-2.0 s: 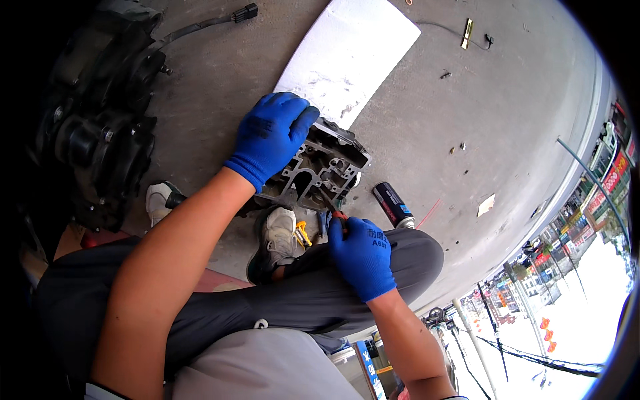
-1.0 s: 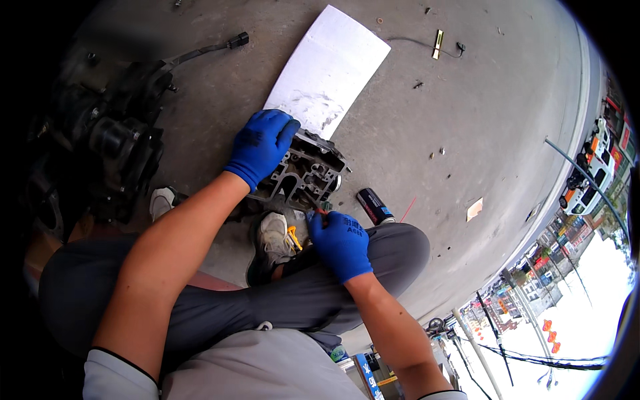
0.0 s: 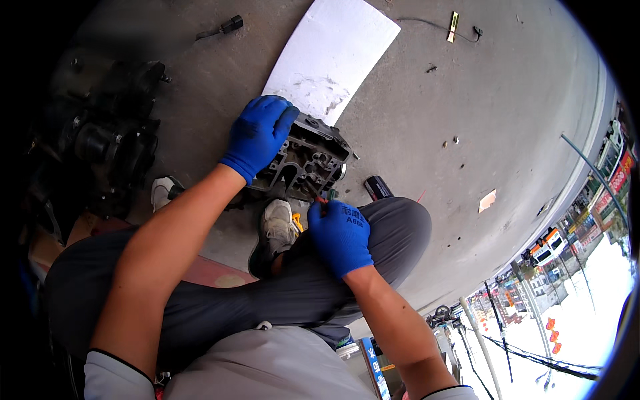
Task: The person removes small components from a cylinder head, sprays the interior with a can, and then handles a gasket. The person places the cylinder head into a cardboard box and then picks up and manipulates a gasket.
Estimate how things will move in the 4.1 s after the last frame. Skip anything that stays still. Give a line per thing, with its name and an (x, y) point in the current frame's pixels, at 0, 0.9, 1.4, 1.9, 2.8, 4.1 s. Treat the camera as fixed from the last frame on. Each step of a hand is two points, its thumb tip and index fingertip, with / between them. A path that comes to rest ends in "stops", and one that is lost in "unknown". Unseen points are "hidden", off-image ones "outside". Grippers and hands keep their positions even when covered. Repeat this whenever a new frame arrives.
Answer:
motorcycle cylinder head: (304, 160) (300, 176) (294, 166) (324, 176) (353, 194) (348, 174)
red-handled needle-nose pliers: (318, 196) (322, 205) (328, 183) (354, 204) (347, 195) (347, 195)
spray can with red straw: (379, 189) (379, 189) (379, 189) (379, 189) (379, 189) (425, 242)
left hand: (293, 113)/(288, 109) (292, 119)/(286, 117) (287, 111)/(282, 109) (334, 139)/(343, 113) (322, 220)/(377, 185) (328, 190)/(353, 122)
right hand: (317, 208)/(327, 219) (319, 215)/(329, 226) (330, 205)/(348, 214) (349, 223)/(355, 226) (383, 185)/(361, 174) (446, 271)/(469, 257)

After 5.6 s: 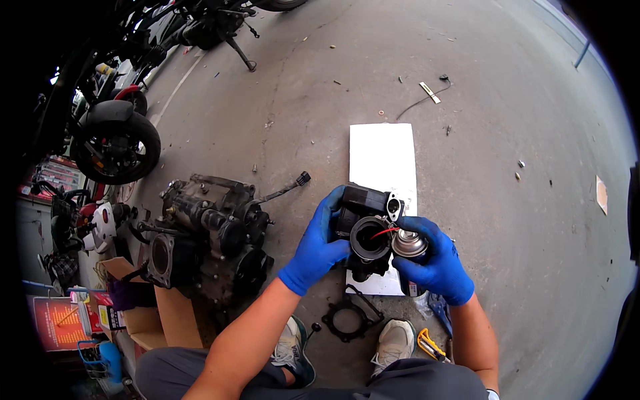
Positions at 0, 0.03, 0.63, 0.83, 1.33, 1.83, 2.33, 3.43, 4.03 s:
motorcycle cylinder head: (367, 228) (367, 230) (363, 242) (360, 242) (355, 245) (352, 251) (382, 243) (362, 256) (362, 254)
spray can with red straw: (411, 252) (413, 254) (418, 265) (415, 265) (407, 274) (395, 291) (401, 286) (450, 286) (507, 229)
left hand: (357, 245)/(351, 187) (352, 248)/(349, 190) (348, 259)/(346, 201) (346, 258)/(342, 202) (356, 269)/(341, 217) (351, 283)/(342, 231) (376, 278)/(365, 222) (356, 286)/(349, 234) (349, 286)/(348, 238)
right hand: (399, 263)/(403, 222) (395, 265)/(400, 225) (400, 274)/(409, 238) (397, 273)/(407, 236) (384, 289)/(390, 254) (372, 305)/(374, 283) (394, 302)/(394, 284) (427, 302)/(456, 260) (505, 226)/(523, 215)

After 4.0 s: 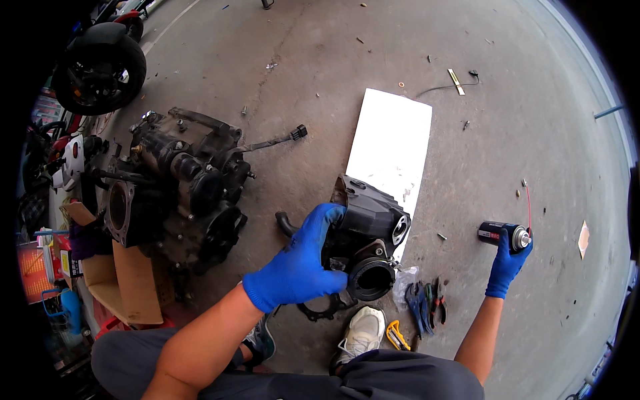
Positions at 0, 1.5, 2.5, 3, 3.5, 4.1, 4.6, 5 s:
motorcycle cylinder head: (365, 235) (377, 198) (371, 175) (442, 201) (454, 198) (441, 200) (468, 214) (420, 201)
red-handled needle-nose pliers: (439, 301) (439, 301) (439, 301) (439, 301) (439, 301) (437, 297) (454, 285) (420, 268)
spray can with red straw: (504, 235) (524, 227) stops
left hand: (342, 273)/(351, 212) (239, 95)/(287, 79) (253, 88)/(278, 53) (488, 215)/(477, 167) (447, 234)/(465, 200) (442, 246)/(463, 215) (456, 245)/(477, 214) (406, 173)/(396, 144)
right hand: (507, 233)/(526, 228) (413, 302)/(421, 223) (408, 267)/(413, 194) (403, 257)/(405, 224) (450, 289)/(455, 274) (452, 305)/(468, 294) (491, 295)/(483, 294) (467, 271)/(464, 254)

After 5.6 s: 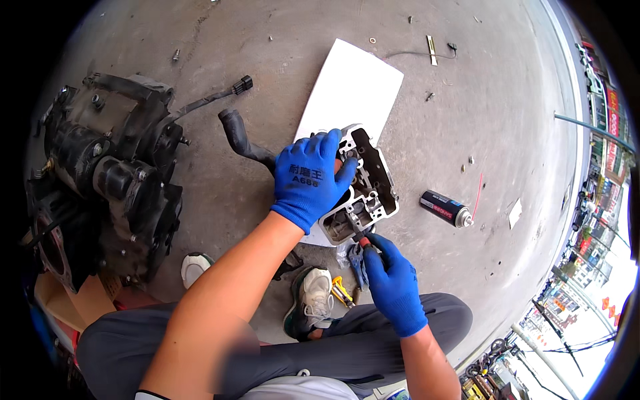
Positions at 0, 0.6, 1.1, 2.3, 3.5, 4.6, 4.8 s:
motorcycle cylinder head: (350, 185) (336, 182) (341, 174) (359, 188) (403, 154) (275, 271) (282, 290)
red-handled needle-nose pliers: (363, 239) (356, 240) (356, 233) (417, 223) (409, 242) stops
white foam board: (350, 100) (350, 100) (350, 100) (350, 100) (350, 100) (326, 121) (327, 124)
left hand: (349, 161)/(334, 135) (335, 156)/(328, 134) (338, 149)/(332, 129) (361, 237)/(371, 196) (425, 171)/(421, 141) (201, 368)/(211, 326) (214, 376)/(213, 322)
right hand: (368, 253)/(369, 241) (357, 250)/(359, 240) (357, 239)/(359, 231) (420, 234)/(420, 234) (413, 261)/(424, 251) (371, 215)/(385, 215) (368, 217)/(382, 219)

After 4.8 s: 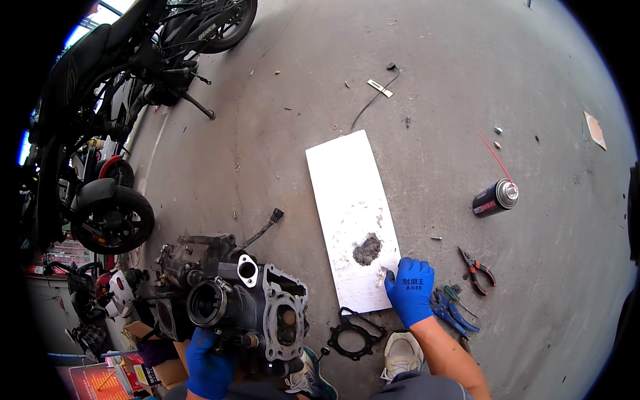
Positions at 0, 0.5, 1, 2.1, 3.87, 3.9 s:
motorcycle cylinder head: (252, 310) (245, 320) (242, 322) (246, 336) (344, 301) (342, 300)
white foam board: (355, 222) (364, 228) (406, 192) (320, 133) stops
left hand: (205, 326)/(214, 311) (194, 334)/(205, 320) (200, 343)/(207, 325) (204, 353)/(212, 330) (325, 333)/(306, 304) (324, 332)/(306, 304)
right hand: (390, 274)/(403, 269) (395, 281)/(405, 274) (433, 246)/(440, 238) (349, 274)/(347, 261) (369, 312)/(374, 263) (368, 311)/(372, 262)

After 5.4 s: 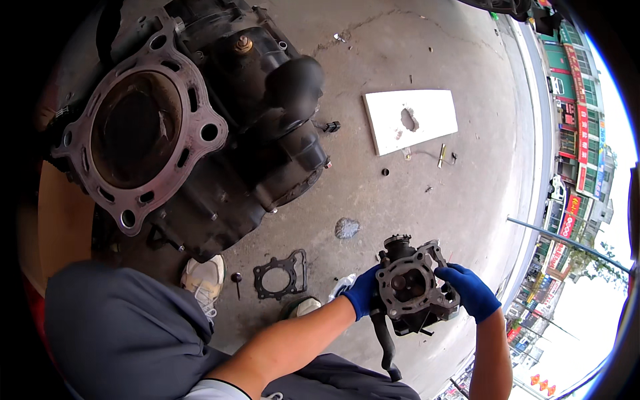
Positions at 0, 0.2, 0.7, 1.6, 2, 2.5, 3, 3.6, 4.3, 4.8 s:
motorcycle cylinder head: (412, 286) (413, 286) (431, 284) (498, 282) (510, 284) (512, 281) (488, 289) hidden hidden hidden
large open cardboard box: (65, 220) (65, 220) (65, 220) (65, 220) (65, 220) (65, 220) (65, 220) (65, 220) (40, 186) hidden
left hand: (396, 265)/(413, 265) (396, 261)/(415, 261) (413, 249)/(427, 257) (505, 279)/(495, 216) (507, 257)/(502, 238) (524, 238)/(513, 217) (432, 310)/(432, 292) unknown
right hand: (441, 270)/(433, 274) (442, 270)/(437, 271) (432, 323)/(469, 299) (511, 304)/(507, 276) (526, 298)/(525, 263) (530, 289)/(530, 253) (518, 296)/(516, 280) unknown

